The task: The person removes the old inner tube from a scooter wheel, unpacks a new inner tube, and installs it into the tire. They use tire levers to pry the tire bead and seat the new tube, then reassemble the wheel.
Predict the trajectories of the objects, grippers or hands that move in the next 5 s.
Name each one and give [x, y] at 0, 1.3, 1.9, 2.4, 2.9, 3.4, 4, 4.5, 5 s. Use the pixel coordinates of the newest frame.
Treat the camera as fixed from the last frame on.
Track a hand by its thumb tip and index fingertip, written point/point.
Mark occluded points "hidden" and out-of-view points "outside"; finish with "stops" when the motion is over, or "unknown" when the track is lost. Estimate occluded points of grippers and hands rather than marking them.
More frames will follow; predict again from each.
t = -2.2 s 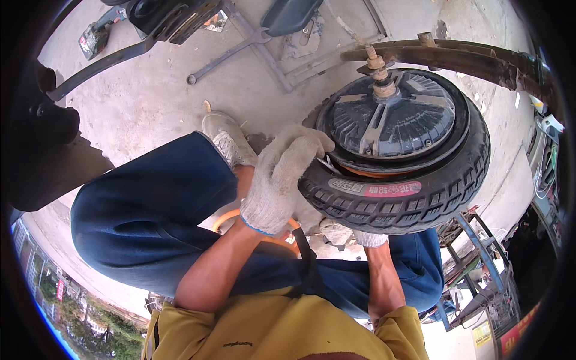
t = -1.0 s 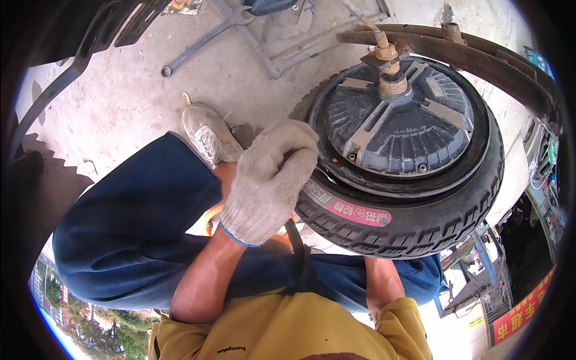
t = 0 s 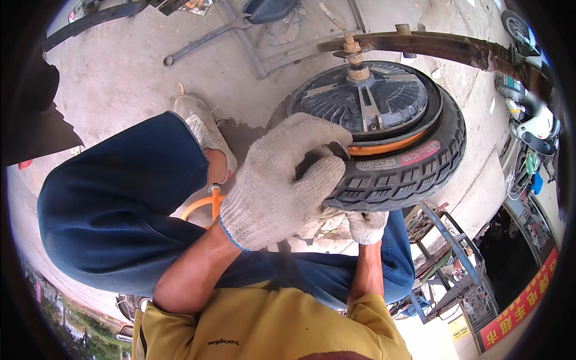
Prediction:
scooter wheel with black tire: [376, 133] [412, 182] [401, 312] stops
metal tire lever: [341, 149] [397, 233] [397, 257] stops
yellow and black cardboard box: hidden [345, 225] [321, 152] [399, 232] [438, 247] [444, 203] [438, 216] [438, 210] [438, 204]
clear plastic wrapper: hidden [349, 225] [325, 151] [406, 228] [442, 242] [453, 198] [456, 203] [455, 199] [459, 191]
left hand: [329, 166]/[343, 139] [349, 163]/[329, 112] [334, 200]/[369, 171] [384, 303]/[435, 305] [451, 281]/[456, 269] [495, 190]/[487, 189] [486, 230]/[477, 215] [490, 211]/[480, 213] [502, 230]/[493, 214]
right hand: [342, 203]/[349, 193] [443, 258]/[432, 210] [314, 165]/[339, 163] [391, 254]/[432, 249] [430, 276]/[477, 254] [472, 270]/[475, 220] [447, 294]/[471, 238] [444, 290]/[475, 240] [459, 260]/[466, 209]

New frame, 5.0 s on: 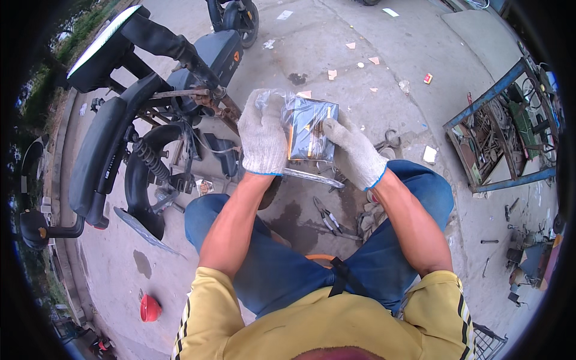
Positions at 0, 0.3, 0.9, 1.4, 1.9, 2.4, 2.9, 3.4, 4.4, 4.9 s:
yellow and black cardboard box: [311, 131] [320, 136] [354, 106] [326, 111] [318, 118] [321, 132] [323, 127] [323, 162] [323, 135] [329, 139]
clear plastic wrapper: [295, 117] [281, 121] hidden hidden hidden hidden hidden hidden hidden hidden
left hand: [276, 93]/[279, 98] [256, 91]/[267, 92] [285, 100]/[270, 79] [321, 141]/[300, 92] [318, 141]/[297, 109] [307, 149]/[300, 125] [314, 137]/[286, 132] [296, 162]/[309, 125] [288, 139]/[287, 114] [295, 134]/[297, 116]
right hand: [321, 122]/[314, 108] [329, 139]/[321, 111] [382, 96]/[344, 89] [322, 133]/[336, 91] [312, 138]/[330, 98] [315, 155]/[330, 103] [327, 133]/[330, 96] [319, 161]/[314, 133] [345, 103]/[327, 104] [369, 108]/[343, 103]

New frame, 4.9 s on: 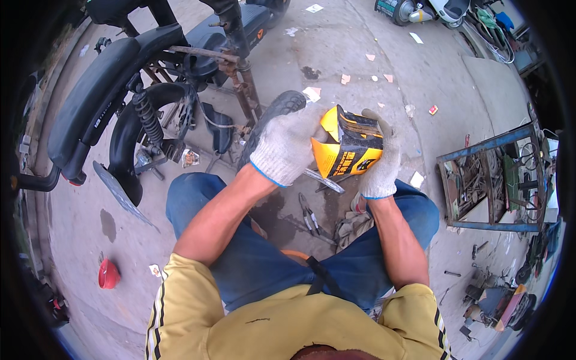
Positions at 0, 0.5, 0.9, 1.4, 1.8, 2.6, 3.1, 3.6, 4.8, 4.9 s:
yellow and black cardboard box: [348, 144] [369, 136] [359, 134] [382, 130] [379, 132] [363, 57] stops
black inner tube with blue stripe: hidden [368, 135] [360, 132] [349, 127] [337, 147] [314, 108] [311, 116] [308, 152] [348, 120] [348, 115]
left hand: [320, 131]/[326, 113] [329, 110]/[324, 108] [313, 107]/[336, 107] [346, 153]/[343, 112] [338, 173]/[330, 135] [311, 128]/[298, 91] [313, 122]/[309, 97] [301, 157]/[312, 159] [294, 120]/[293, 94] [291, 115]/[294, 89]
right hand: [395, 127]/[367, 114] [391, 109]/[354, 102] [342, 152]/[362, 94] [426, 99]/[400, 93] [414, 100]/[388, 90] [325, 123]/[335, 91] [321, 134]/[342, 94] [370, 118]/[364, 98] [400, 101]/[396, 90] [402, 103]/[406, 92]

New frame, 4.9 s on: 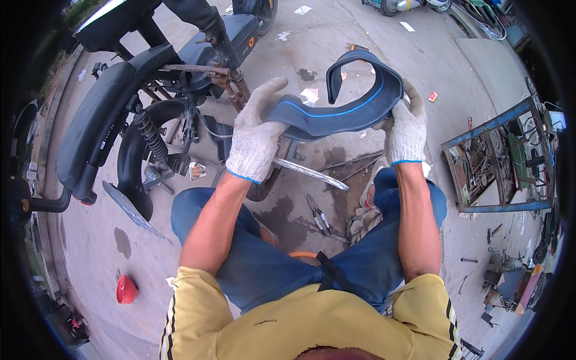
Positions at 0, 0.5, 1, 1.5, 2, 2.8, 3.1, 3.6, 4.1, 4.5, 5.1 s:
black inner tube with blue stripe: [342, 112] [304, 121] [293, 121] [318, 173] [396, 148] [360, 138] [363, 138] [365, 160] [355, 174] [367, 177] [363, 122]
left hand: [285, 119]/[285, 93] [293, 102]/[306, 104] [280, 95]/[299, 84] [314, 114]/[322, 100] [262, 224]/[261, 219] [266, 209]/[264, 208] [295, 222]/[292, 216] [250, 193]/[242, 188] [230, 161]/[221, 148] [356, 197]/[339, 143] [317, 90]/[310, 84]
right hand: [394, 94]/[399, 82] [336, 141]/[341, 111] [302, 182]/[307, 163] [314, 151]/[317, 141] [417, 105]/[405, 106] [378, 146]/[384, 149] [382, 148]/[384, 142] [391, 162]/[376, 150] [390, 183]/[378, 168] [386, 189]/[382, 177] [400, 155]/[392, 146]

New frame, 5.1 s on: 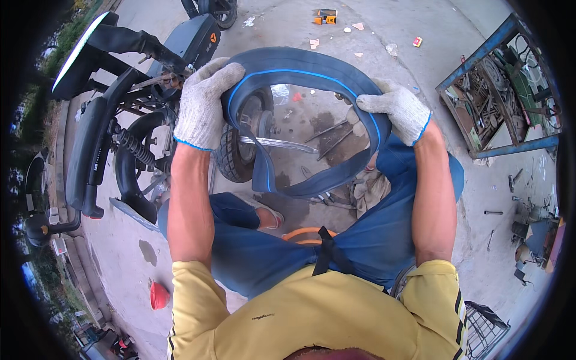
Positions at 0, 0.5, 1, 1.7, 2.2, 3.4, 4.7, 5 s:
scooter wheel with black tire: [245, 135] [245, 135] [245, 135] [245, 135] [238, 123] [227, 132] [229, 116] [229, 116]
metal tire lever: [279, 144] [279, 144] [279, 144] [279, 144] [222, 133] hidden [197, 143] [200, 145]
black inner tube with blue stripe: [301, 76] [285, 117] [305, 155] [289, 172] [263, 160] [254, 153] [255, 123] [254, 122]
left hand: [235, 63]/[238, 59] [262, 170]/[262, 155] [311, 186]/[303, 167] [273, 189]/[268, 177] [250, 171]/[245, 162] [237, 166]/[231, 151] [233, 144]/[224, 135] [245, 150]/[228, 134]
right hand: [358, 99]/[353, 93] [344, 88]/[336, 77] [310, 121]/[306, 101] [296, 159]/[290, 143] [258, 170]/[249, 142] [123, 132]/[138, 127] [129, 167]/[129, 157] [130, 179]/[129, 165]

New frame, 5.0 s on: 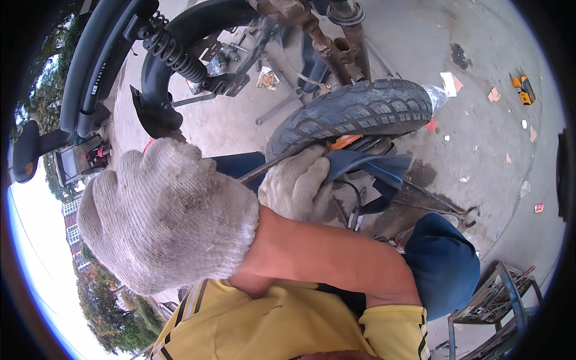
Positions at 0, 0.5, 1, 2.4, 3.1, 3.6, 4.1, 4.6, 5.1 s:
scooter wheel with black tire: [349, 121] [349, 121] [349, 121] [349, 121] [394, 106] [351, 129] [345, 138] [361, 134] [360, 129]
metal tire lever: [267, 166] [260, 175] [256, 174] [251, 175] [277, 193] [307, 213] [344, 195] [336, 192] [335, 194]
left hand: [325, 182]/[324, 161] [322, 188]/[325, 170] [317, 176]/[312, 160] [332, 178]/[326, 163] [337, 183]/[317, 161] [346, 165]/[303, 140] [342, 183]/[310, 135] [338, 172]/[301, 133] [324, 167]/[301, 125]
right hand: [120, 230]/[118, 194] [125, 241]/[117, 202] [120, 241]/[117, 208] [140, 238]/[138, 222] [179, 208]/[152, 190] [395, 241]/[420, 205] [382, 265]/[435, 233] [352, 211]/[344, 213] [343, 209]/[334, 218]

